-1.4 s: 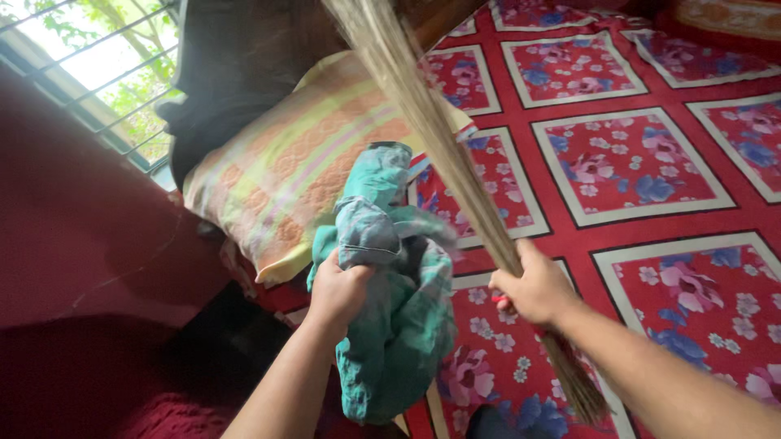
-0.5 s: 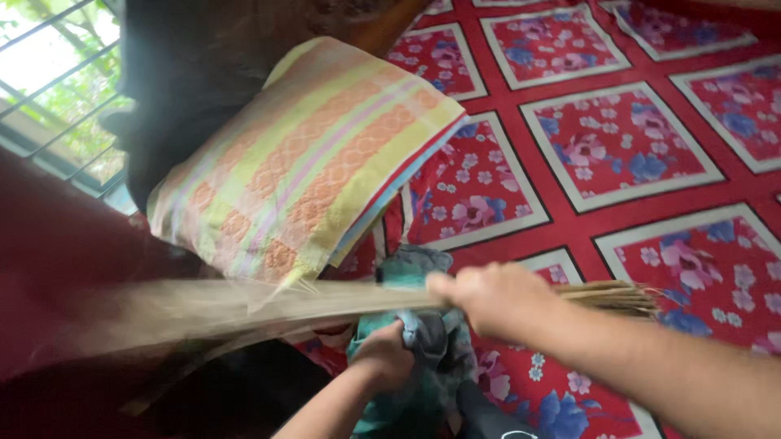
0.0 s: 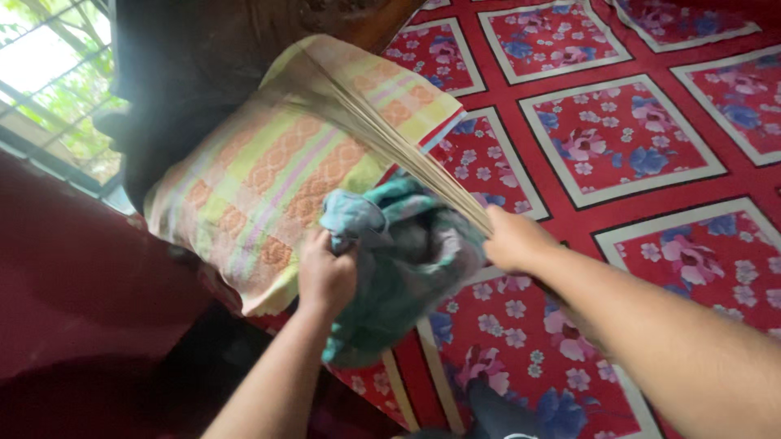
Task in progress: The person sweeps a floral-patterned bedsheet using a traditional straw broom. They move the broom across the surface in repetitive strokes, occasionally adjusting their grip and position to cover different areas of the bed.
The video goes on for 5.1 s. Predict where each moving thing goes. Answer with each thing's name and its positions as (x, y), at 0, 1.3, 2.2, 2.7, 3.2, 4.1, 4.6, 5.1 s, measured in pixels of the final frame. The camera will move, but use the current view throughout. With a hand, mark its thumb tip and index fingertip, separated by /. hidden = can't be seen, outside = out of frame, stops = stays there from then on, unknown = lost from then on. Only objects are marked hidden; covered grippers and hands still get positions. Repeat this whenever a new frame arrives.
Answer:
straw broom: (421, 168) (471, 198) (468, 218) (345, 278) outside outside outside (409, 264)
teal and pink cloth bundle: (393, 268) (464, 330) (327, 340) outside outside hidden hidden hidden
left hand: (360, 241)/(351, 229) (431, 225)/(448, 236) (315, 328)/(348, 284) (299, 414)/(302, 364) outside outside outside (405, 373)/(406, 357)
right hand: (490, 240)/(492, 224) (465, 296)/(465, 271) (428, 269)/(433, 255) outside/(321, 370) outside outside outside (489, 369)/(492, 354)

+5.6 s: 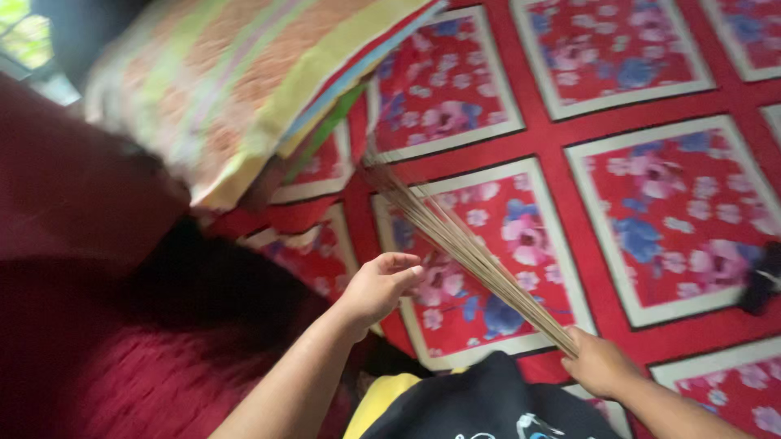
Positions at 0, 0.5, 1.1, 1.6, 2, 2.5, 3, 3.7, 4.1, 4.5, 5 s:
straw broom: (494, 274) (574, 210) (477, 158) (507, 137) (533, 106) (754, 171) (672, 210) (731, 250) outside (652, 334) (603, 278)
small black case with silver band: (763, 278) (763, 278) (763, 278) (763, 278) (763, 278) (763, 278) (763, 278) (763, 278) (763, 278) (777, 232) (656, 24)
left hand: (420, 271)/(420, 266) (548, 267)/(532, 256) (497, 224)/(493, 237) (525, 200)/(519, 210) (554, 158)/(533, 133) (585, 203)/(560, 181) (533, 241)/(513, 229) (534, 210)/(547, 181) (525, 206)/(538, 179) (526, 204)/(540, 178) (518, 199)/(537, 179)
right hand: (566, 360)/(571, 344) (567, 314)/(594, 289) (486, 277)/(515, 254) (511, 264)/(542, 229) (562, 212)/(569, 179) (723, 212)/(762, 195) (675, 297)/(686, 281) (698, 315)/(733, 303) (708, 383)/(775, 389) (580, 406)/(638, 397) (566, 394)/(611, 378)

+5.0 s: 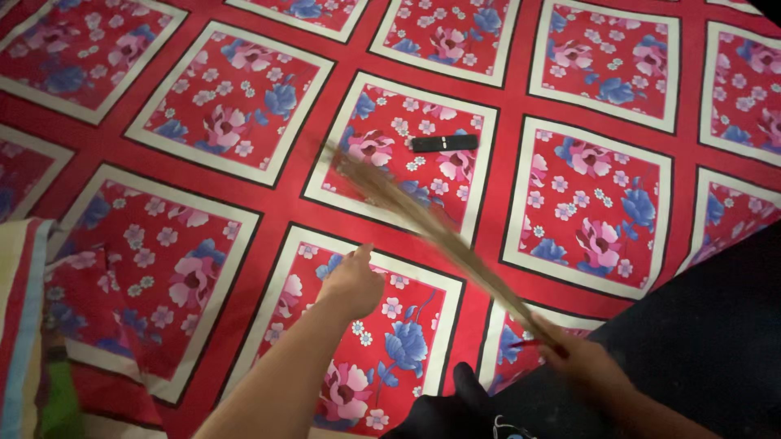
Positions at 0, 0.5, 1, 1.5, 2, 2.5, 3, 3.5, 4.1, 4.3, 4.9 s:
straw broom: (464, 256) (498, 274) (484, 239) (515, 209) (452, 217) (640, 172) (530, 232) (455, 307) (526, 302) (601, 327) (472, 297)
left hand: (375, 274)/(366, 244) (382, 271)/(371, 239) (387, 271)/(373, 238) (421, 251)/(400, 223) (450, 213)/(422, 186) (443, 228)/(420, 198) (441, 240)/(418, 208) (445, 250)/(432, 215) (447, 269)/(447, 232) (454, 273)/(454, 233) (520, 277)/(521, 239)
right hand: (532, 348)/(533, 307) (537, 357)/(538, 314) (535, 342)/(542, 296) (589, 288)/(587, 258) (528, 276)/(513, 232) (633, 226)/(634, 219) (601, 297)/(596, 281) (560, 365)/(547, 349) (580, 426)/(588, 383) outside/(640, 422) (546, 382)/(534, 359)

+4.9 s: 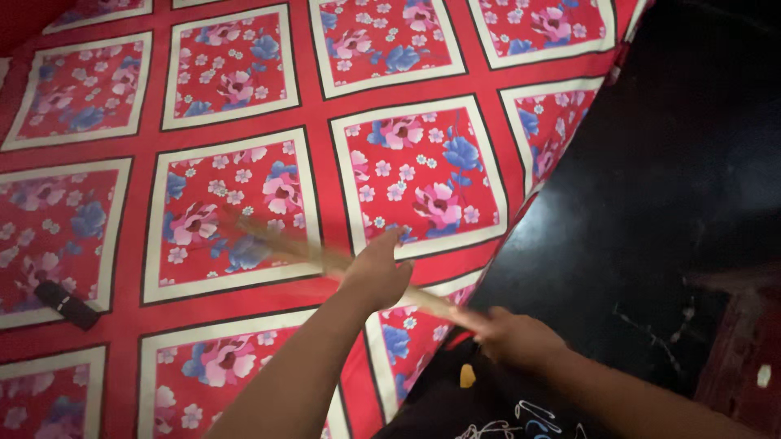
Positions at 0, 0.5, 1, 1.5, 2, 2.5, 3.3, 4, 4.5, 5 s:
straw broom: (397, 290) (584, 147) (473, 187) (468, 123) (504, 91) (382, 199) (411, 165) (395, 144) (508, 23) (399, 148)
left hand: (413, 260)/(404, 224) (460, 221)/(450, 195) (447, 198)/(430, 167) (423, 190)/(409, 163) (423, 188)/(409, 166) (430, 167)/(419, 142) (439, 180)/(413, 171) (432, 176)/(410, 168) (407, 195)/(386, 184) (430, 182)/(410, 171)
right hand: (485, 339)/(470, 322) (602, 224)/(602, 197) (559, 231)/(545, 226) (523, 202)/(515, 167) (563, 140)/(556, 122) (507, 204)/(478, 187) (502, 160)/(476, 148) (483, 147)/(449, 138) (525, 63)/(523, 63) (488, 161)/(460, 143)

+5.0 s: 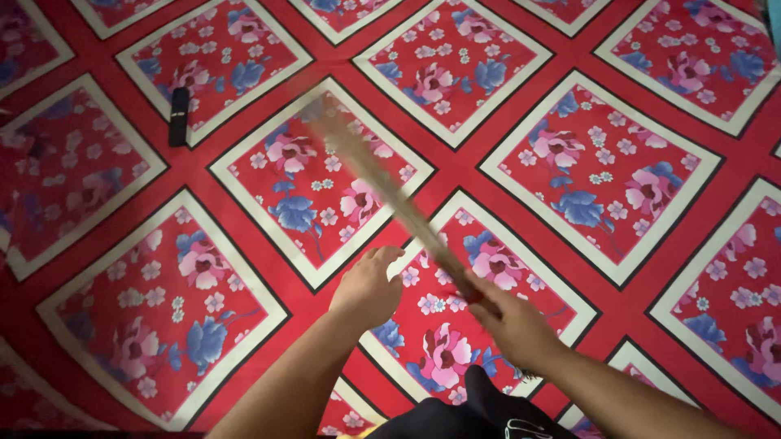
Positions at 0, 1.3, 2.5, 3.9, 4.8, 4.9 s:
straw broom: (415, 226) (372, 302) outside (704, 371) (600, 300) (518, 331)
left hand: (399, 280)/(398, 254) (378, 310)/(382, 322) (487, 351)/(492, 338) (594, 325)/(609, 306) (548, 300)/(561, 286) (559, 304)/(572, 287)
right hand: (476, 309)/(472, 269) (473, 399)/(467, 363) outside outside (640, 395)/(641, 351) (597, 413)/(574, 367)

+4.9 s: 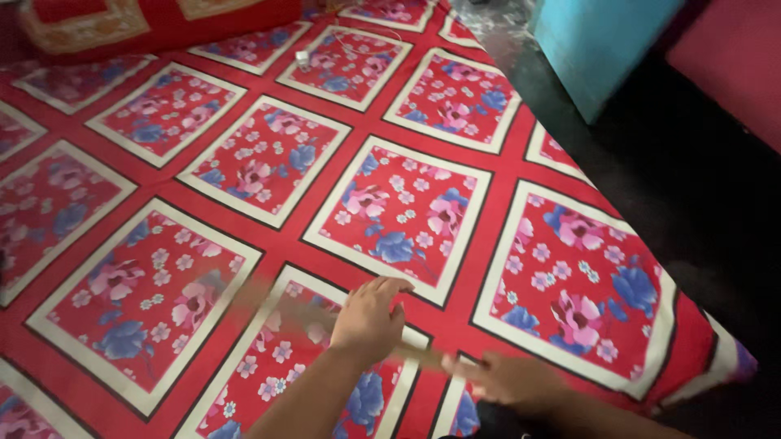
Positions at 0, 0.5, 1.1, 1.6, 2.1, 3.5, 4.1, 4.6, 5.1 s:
straw broom: (390, 345) (605, 201) (446, 353) (520, 193) (543, 234) (425, 260) (403, 291) (388, 309) (390, 318)
left hand: (399, 307)/(407, 289) (428, 329)/(428, 308) (468, 383)/(453, 341) (457, 384)/(431, 343) (453, 361)/(435, 324) (449, 289)/(416, 263) (453, 304)/(442, 310) (453, 324)/(401, 305) (425, 342)/(404, 314)
right hand: (472, 391)/(445, 358) (609, 243)/(609, 229) (511, 337)/(516, 345) (547, 245)/(543, 222) (596, 283)/(584, 263) (484, 337)/(479, 302) (499, 353)/(479, 313) (507, 369)/(477, 343) (509, 372)/(477, 349)

